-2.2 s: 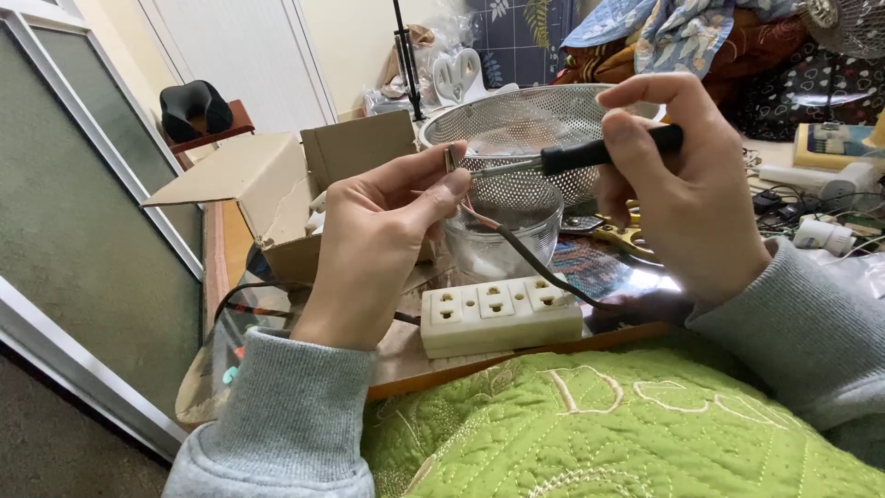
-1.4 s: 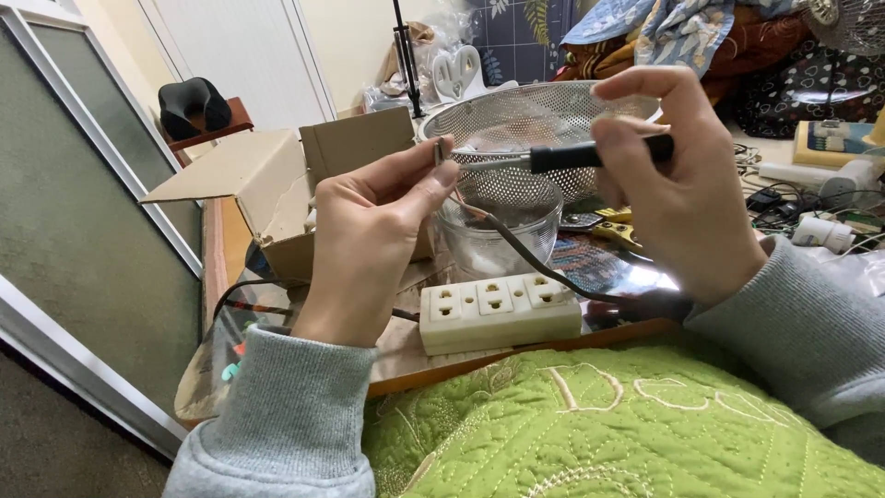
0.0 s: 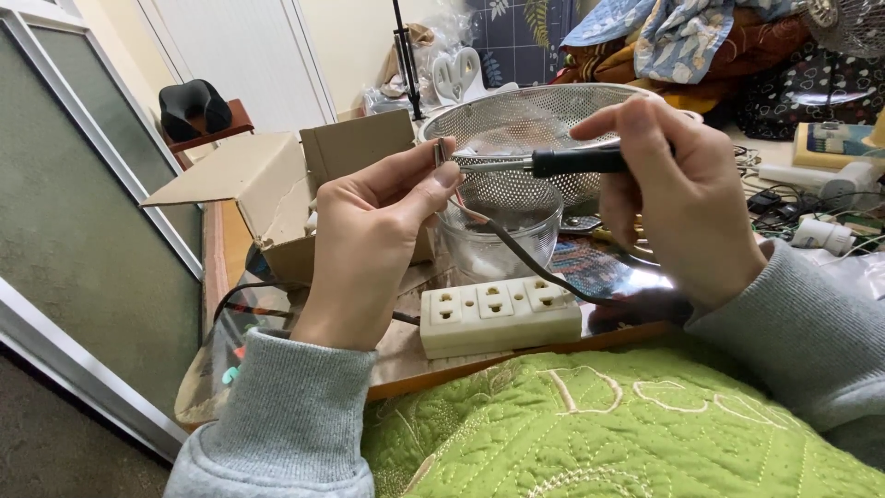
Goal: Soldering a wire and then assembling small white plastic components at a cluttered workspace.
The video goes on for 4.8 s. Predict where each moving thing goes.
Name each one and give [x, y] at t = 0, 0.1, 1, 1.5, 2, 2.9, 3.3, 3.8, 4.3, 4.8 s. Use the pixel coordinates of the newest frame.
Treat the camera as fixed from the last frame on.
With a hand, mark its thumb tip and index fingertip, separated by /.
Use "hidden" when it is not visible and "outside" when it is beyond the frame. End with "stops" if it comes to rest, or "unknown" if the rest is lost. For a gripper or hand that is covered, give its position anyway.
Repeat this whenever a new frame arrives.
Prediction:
left hand: [456, 171]/[455, 139] [456, 171]/[454, 142] [458, 173]/[456, 144] [458, 173]/[458, 144] [458, 173]/[455, 144] [458, 172]/[458, 145] [449, 171]/[455, 142] [446, 165]/[446, 147] [421, 160]/[420, 137] [452, 169]/[455, 140]
right hand: [620, 113]/[582, 137] [604, 133]/[587, 123] [604, 126]/[584, 138] [595, 132]/[592, 123] [614, 116]/[582, 138] [602, 133]/[587, 125] [597, 140]/[590, 119] [627, 105]/[597, 136] [621, 108]/[593, 141] [614, 115]/[586, 149]

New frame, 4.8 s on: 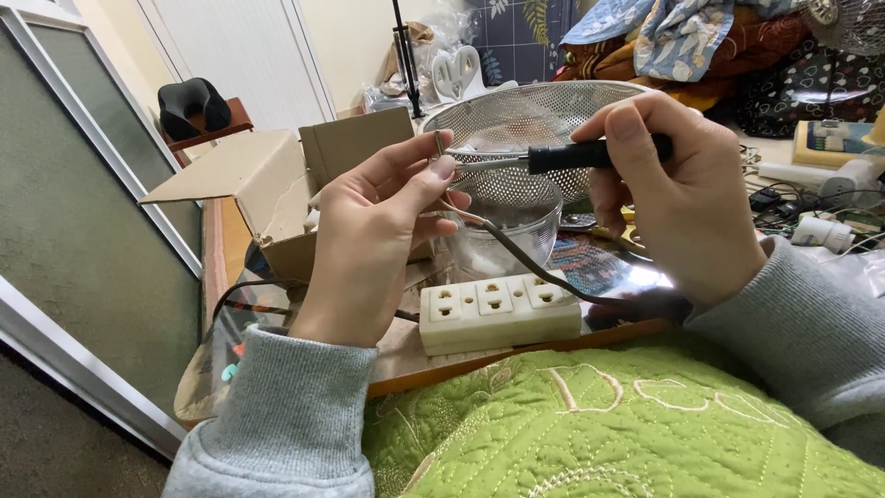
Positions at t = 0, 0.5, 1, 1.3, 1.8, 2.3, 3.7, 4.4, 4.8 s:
left hand: [451, 167]/[454, 137] [451, 167]/[458, 133] [457, 170]/[459, 135] [455, 170]/[458, 137] [453, 171]/[453, 118] [452, 170]/[452, 119] [450, 170]/[450, 121] [452, 172]/[452, 124] [448, 164]/[446, 117]
right hand: [613, 113]/[585, 147] [620, 108]/[589, 141] [608, 122]/[617, 139] [618, 114]/[603, 141] [614, 122]/[594, 143] [610, 140]/[606, 132] [632, 104]/[599, 200] [609, 118]/[608, 171] [597, 121]/[600, 191]

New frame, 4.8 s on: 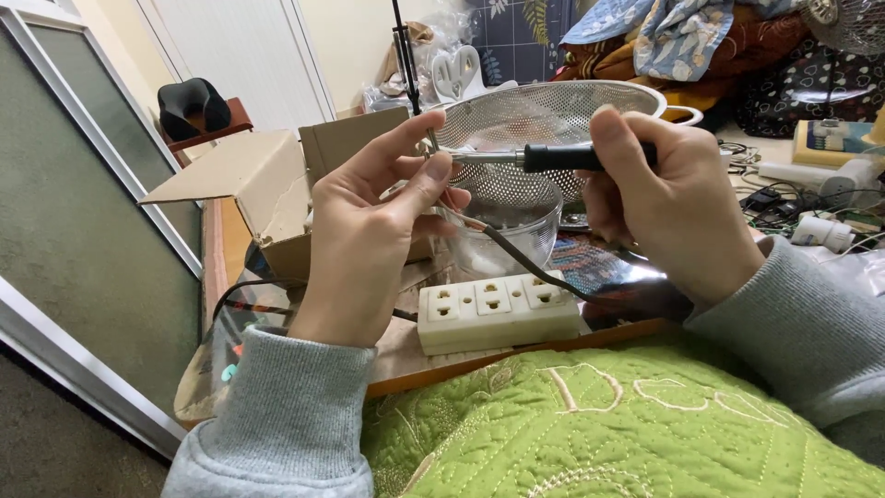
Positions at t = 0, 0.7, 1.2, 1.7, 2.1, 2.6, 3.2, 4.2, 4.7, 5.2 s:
black-handled screwdriver: [556, 158] [564, 157] [564, 159] [564, 155] [585, 146] [593, 141] [598, 140] [589, 144] stops
dark power cord with metal plug pins: [512, 250] [513, 253] [514, 253] [512, 253] [523, 255] [527, 256] [532, 261] [523, 244] stops
left hand: [447, 163]/[445, 116] [453, 173]/[454, 128] [455, 169]/[457, 130] [454, 172]/[452, 125] [472, 172]/[463, 129] [478, 177]/[481, 142] [487, 175]/[488, 165] [445, 149]/[447, 122] [465, 168]/[453, 113] [460, 170]/[453, 120]
right hand: [597, 120]/[600, 190] [588, 134]/[593, 158] [609, 115]/[607, 185] [589, 132]/[594, 156] [622, 120]/[618, 139] [624, 111]/[632, 135] [630, 108]/[630, 133] [622, 112]/[627, 136] stops

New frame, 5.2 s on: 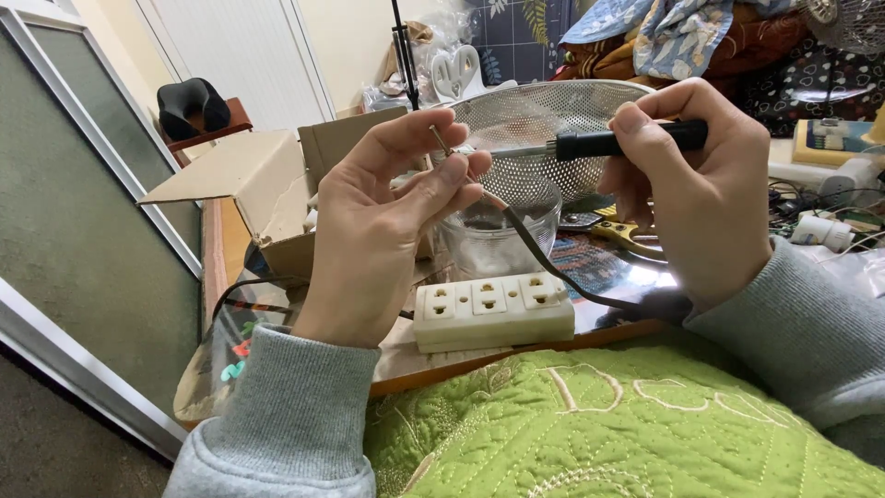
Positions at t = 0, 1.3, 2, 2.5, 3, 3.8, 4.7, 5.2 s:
black-handled screwdriver: [589, 144] [588, 146] [578, 151] [574, 154] stops
left hand: [460, 170]/[453, 120] [463, 161]/[459, 134] [463, 162]/[461, 135] [462, 167]/[463, 142] [458, 163]/[457, 137] stops
right hand: [622, 112]/[625, 136] [640, 102]/[628, 138] [637, 106]/[612, 143] [617, 111]/[614, 109] [606, 125]/[610, 98] [633, 104]/[587, 136] [607, 122]/[585, 137] [608, 123]/[586, 135]

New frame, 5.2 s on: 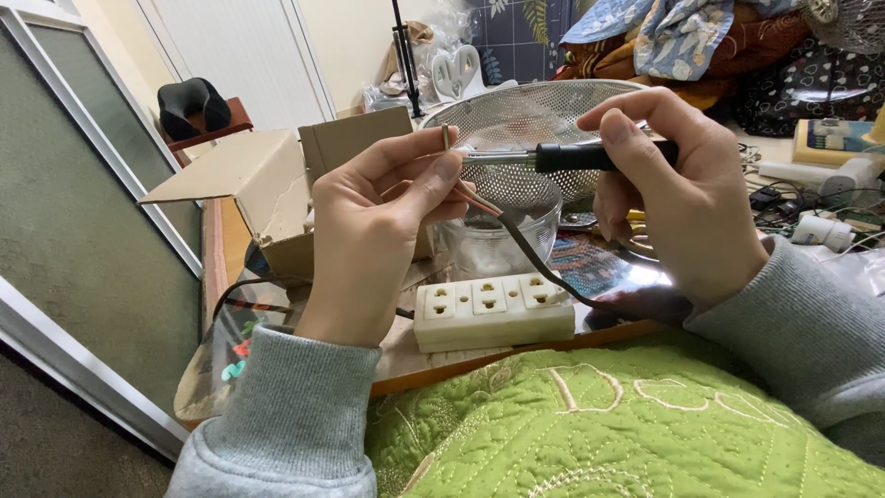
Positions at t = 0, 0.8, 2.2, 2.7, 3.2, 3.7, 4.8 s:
left hand: [458, 162]/[457, 137] [458, 161]/[461, 140] [458, 160]/[457, 138] [460, 161]/[459, 139] [456, 160]/[456, 139] [455, 162]/[457, 139] [420, 151]/[428, 121]
right hand: [607, 122]/[586, 135] [617, 117]/[593, 126] [611, 117]/[584, 136] [617, 111]/[582, 138] [595, 141]/[603, 99] [601, 132]/[598, 107] [606, 119]/[586, 133]

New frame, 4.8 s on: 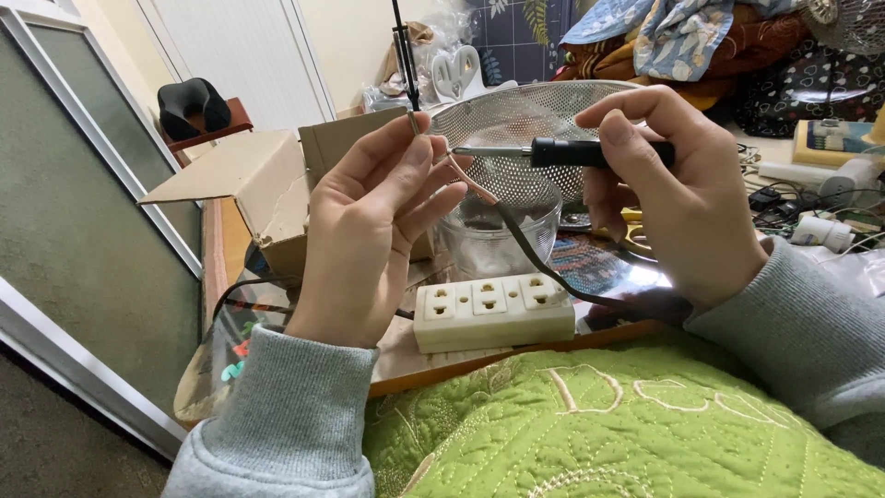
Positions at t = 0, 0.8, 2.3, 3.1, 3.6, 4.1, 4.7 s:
dark power cord with metal plug pins: [520, 238] [521, 238] [527, 244] [534, 247] [534, 246] [539, 246] [542, 248]
left hand: [421, 152]/[428, 122] [430, 154]/[437, 121] [449, 164]/[449, 144] [449, 164]/[451, 140] [451, 168]/[450, 141] [454, 168]/[455, 140] [456, 169]/[459, 139]
right hand: [607, 120]/[586, 134] [619, 115]/[589, 140] [592, 140]/[602, 151] [608, 143]/[609, 137] [638, 100]/[595, 141] [605, 136]/[612, 142] [609, 119]/[614, 170]

